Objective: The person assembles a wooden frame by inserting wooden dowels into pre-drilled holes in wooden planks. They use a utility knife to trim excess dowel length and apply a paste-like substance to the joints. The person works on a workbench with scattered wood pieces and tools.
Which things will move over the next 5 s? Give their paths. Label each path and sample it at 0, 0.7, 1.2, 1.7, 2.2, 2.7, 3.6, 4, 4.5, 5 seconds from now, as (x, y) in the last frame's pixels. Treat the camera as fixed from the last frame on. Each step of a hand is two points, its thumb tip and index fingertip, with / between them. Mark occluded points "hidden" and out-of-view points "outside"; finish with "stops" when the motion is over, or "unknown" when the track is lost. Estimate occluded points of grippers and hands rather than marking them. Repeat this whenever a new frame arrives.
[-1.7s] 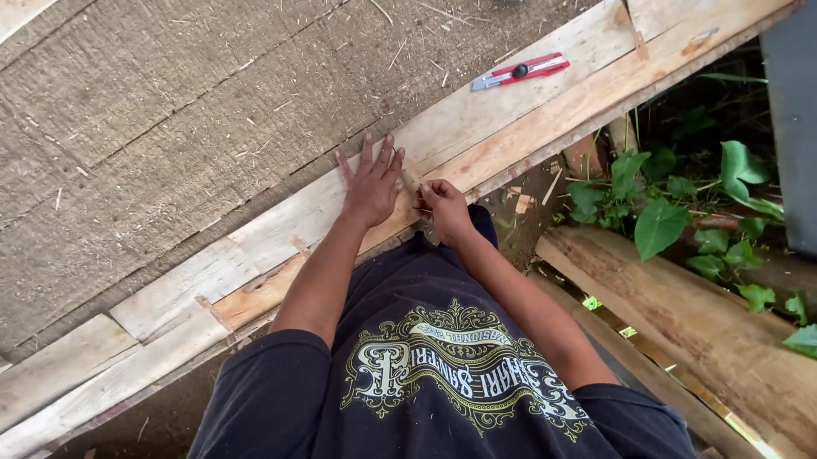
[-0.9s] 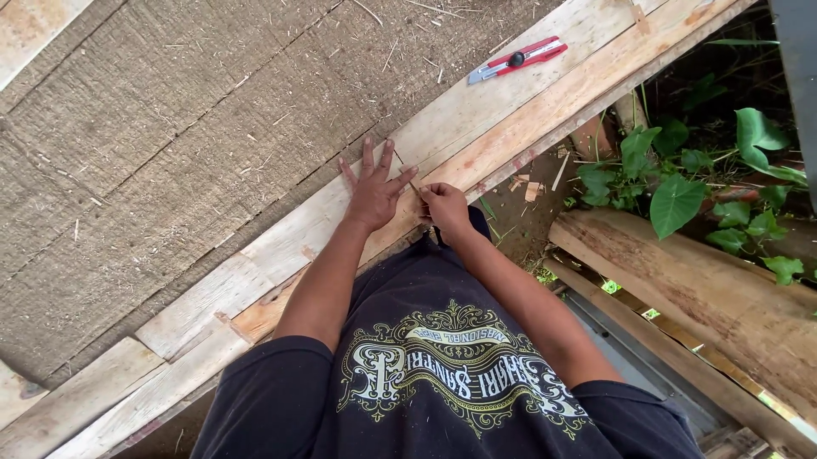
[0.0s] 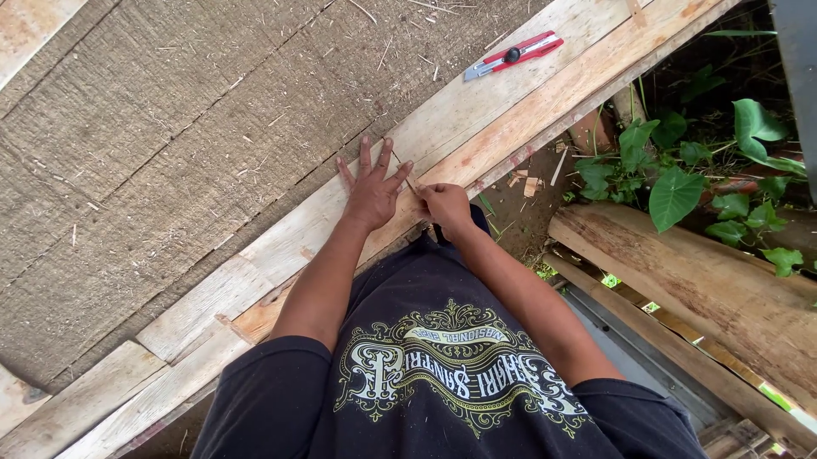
left hand: (401, 187)/(413, 165) (397, 186)/(413, 164) (394, 185)/(411, 162) (397, 187)/(406, 160) (400, 188)/(397, 149) (400, 187)/(399, 151) (400, 189)/(399, 150) (401, 189)/(396, 150) (400, 190)/(395, 150) (412, 188)/(405, 146)
right hand: (421, 186)/(420, 193) (428, 197)/(434, 203) (413, 180)/(425, 176) (408, 192)/(415, 179) (424, 197)/(399, 165) (419, 201)/(405, 168) (422, 203)/(408, 176) (417, 205)/(408, 178) (415, 214)/(411, 189) (436, 206)/(435, 198)

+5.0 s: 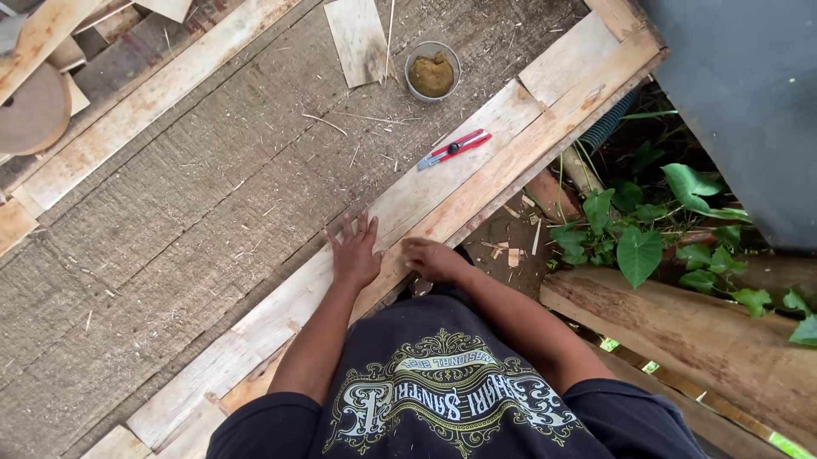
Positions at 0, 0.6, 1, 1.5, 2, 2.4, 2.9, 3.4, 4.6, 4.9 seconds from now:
red utility knife: (454, 149) (450, 151) (447, 125) (450, 79) (433, 102) (344, 207) (272, 298) (222, 306) (142, 351) (131, 372)
plastic cup with brown paste: (431, 71) (431, 71) (431, 71) (438, 68) (416, 95) (315, 210) (237, 308) (190, 309) (98, 303) (98, 303)
left hand: (383, 252)/(374, 218) (429, 242)/(416, 215) (431, 238)/(411, 223) (423, 228)/(400, 218) (400, 238)/(378, 228) (349, 314)/(328, 301) (307, 381)/(285, 371) (253, 411)/(233, 400) (97, 441)/(91, 422) (65, 442)/(71, 418)
right hand: (403, 265)/(403, 259) (468, 163)/(456, 133) (459, 137)/(461, 122) (445, 97)/(454, 77) (423, 120)/(438, 110) (339, 227)/(350, 213) (269, 320)/(277, 303) (217, 327)/(225, 308) (115, 368)/(126, 345) (97, 383)/(120, 367)

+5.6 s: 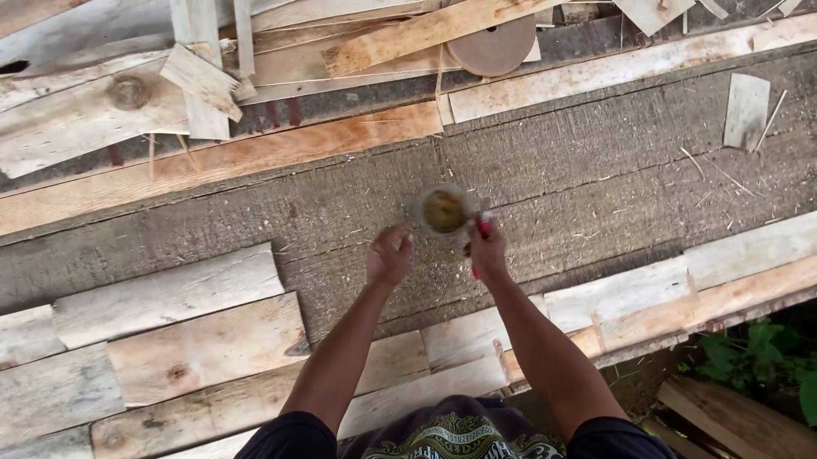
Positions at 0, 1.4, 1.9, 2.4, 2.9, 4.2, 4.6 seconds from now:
red utility knife: (481, 236) (446, 152) (445, 151) (445, 153) (444, 153) (444, 154) (470, 135)
plastic cup with brown paste: (444, 210) (408, 198) stops
long orange veneer strip: (166, 172) (249, 166) (251, 168) (254, 164) (259, 161) (258, 155) (219, 162)
left hand: (410, 235)/(407, 228) (402, 135)/(399, 107) (402, 135)/(398, 111) (399, 135)/(398, 114) (398, 135)/(399, 114) (399, 134)/(397, 116) (416, 102)/(406, 98)
right hand: (471, 221)/(474, 224) (439, 156)/(440, 131) (440, 154)/(442, 129) (440, 156)/(442, 131) (442, 156)/(441, 129) (442, 158)/(440, 129) (456, 126)/(461, 118)

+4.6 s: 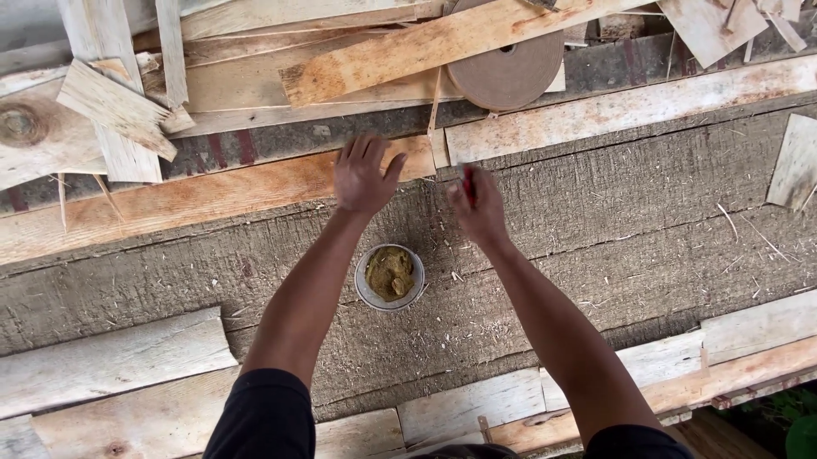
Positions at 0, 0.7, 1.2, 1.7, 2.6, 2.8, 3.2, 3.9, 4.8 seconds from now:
red utility knife: (470, 191) (491, 115) (450, 128) (439, 97) (417, 128) (424, 127) (416, 120) (451, 242) (473, 346)
large roll of brown tape: (506, 56) (493, 27) (480, 22) (475, 51) stops
perforated brown tape strip: (435, 101) (409, 108) (368, 166) (365, 176) (364, 192) (371, 207) (379, 214) (440, 267) (445, 402)
left hand: (404, 150)/(391, 143) (402, 138)/(397, 144) (352, 217)/(349, 225) (345, 231)/(346, 236) (344, 188)/(338, 200) (394, 101)/(395, 109) (398, 106)/(401, 108) (441, 250)/(436, 256) (435, 381)/(442, 376)
right hand: (453, 182)/(460, 167) (485, 93)/(477, 95) (436, 106)/(449, 108) (407, 87)/(413, 74) (390, 115)/(396, 119) (398, 113)/(401, 122) (399, 119)/(401, 123) (441, 265)/(448, 244) (463, 379)/(432, 384)

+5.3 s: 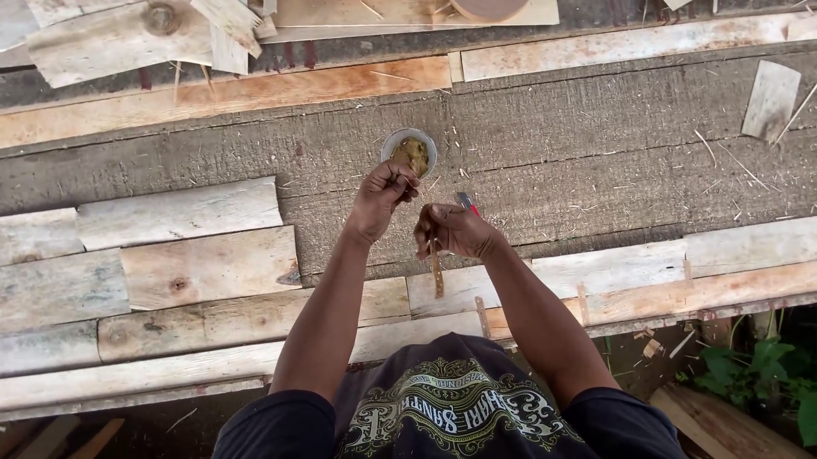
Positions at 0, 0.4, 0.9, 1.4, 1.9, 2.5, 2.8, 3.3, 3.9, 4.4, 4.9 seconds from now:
red utility knife: (474, 214) (484, 250) (476, 232) stops
perforated brown tape strip: (433, 255) (425, 202) (416, 155) (429, 160) (449, 155) (480, 81) (468, 73) (470, 76) (426, 163) (426, 175) (434, 178)
long orange veneer strip: (192, 99) (192, 99) (192, 99) (192, 99) (192, 99) (250, 111) (262, 121) (263, 128) (199, 107) stops
left hand: (405, 175)/(410, 176) (393, 183)/(397, 179) (399, 173)/(398, 150) (423, 185)/(412, 143) (428, 181)/(410, 139) (436, 97)/(439, 69) (438, 90)/(438, 70) (438, 90)/(438, 69) (381, 127)/(372, 117) (392, 178)/(387, 169) (409, 205)/(401, 198)
right hand: (429, 205)/(420, 228) (432, 206)/(435, 213) (423, 157)/(425, 161) (419, 150)/(427, 149) (466, 158)/(466, 155) (489, 73)/(487, 77) (478, 64)/(477, 69) (479, 69)/(477, 73) (433, 153)/(435, 146) (452, 140)/(439, 159) (475, 221)/(497, 216)

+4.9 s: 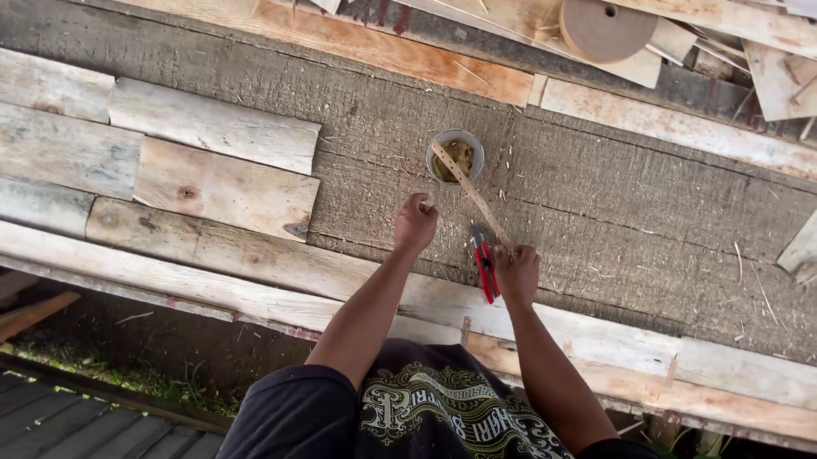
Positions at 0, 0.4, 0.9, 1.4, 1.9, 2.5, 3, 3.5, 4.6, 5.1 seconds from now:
red utility knife: (485, 264) (481, 263) (433, 242) (343, 131) (316, 58) (321, 67) (320, 66) (324, 62) (272, 5) outside
long orange veneer strip: (294, 26) (294, 26) (294, 26) (294, 26) (294, 26) (260, 53) (268, 55) (270, 54) (244, 47) (259, 55)
left hand: (439, 210)/(432, 199) (437, 231)/(431, 221) (384, 218)/(381, 209) (284, 140)/(265, 109) (227, 23)/outside (243, 35)/outside (249, 38)/outside (253, 33)/outside (252, 26)/outside (257, 33)/outside
right hand: (494, 250)/(516, 252) (473, 286)/(493, 275) (425, 260)/(443, 256) (327, 143)/(343, 124) (305, 62)/(319, 34) (316, 74)/(323, 42) (315, 71)/(324, 40) (316, 67)/(326, 40) (263, 6)/outside outside

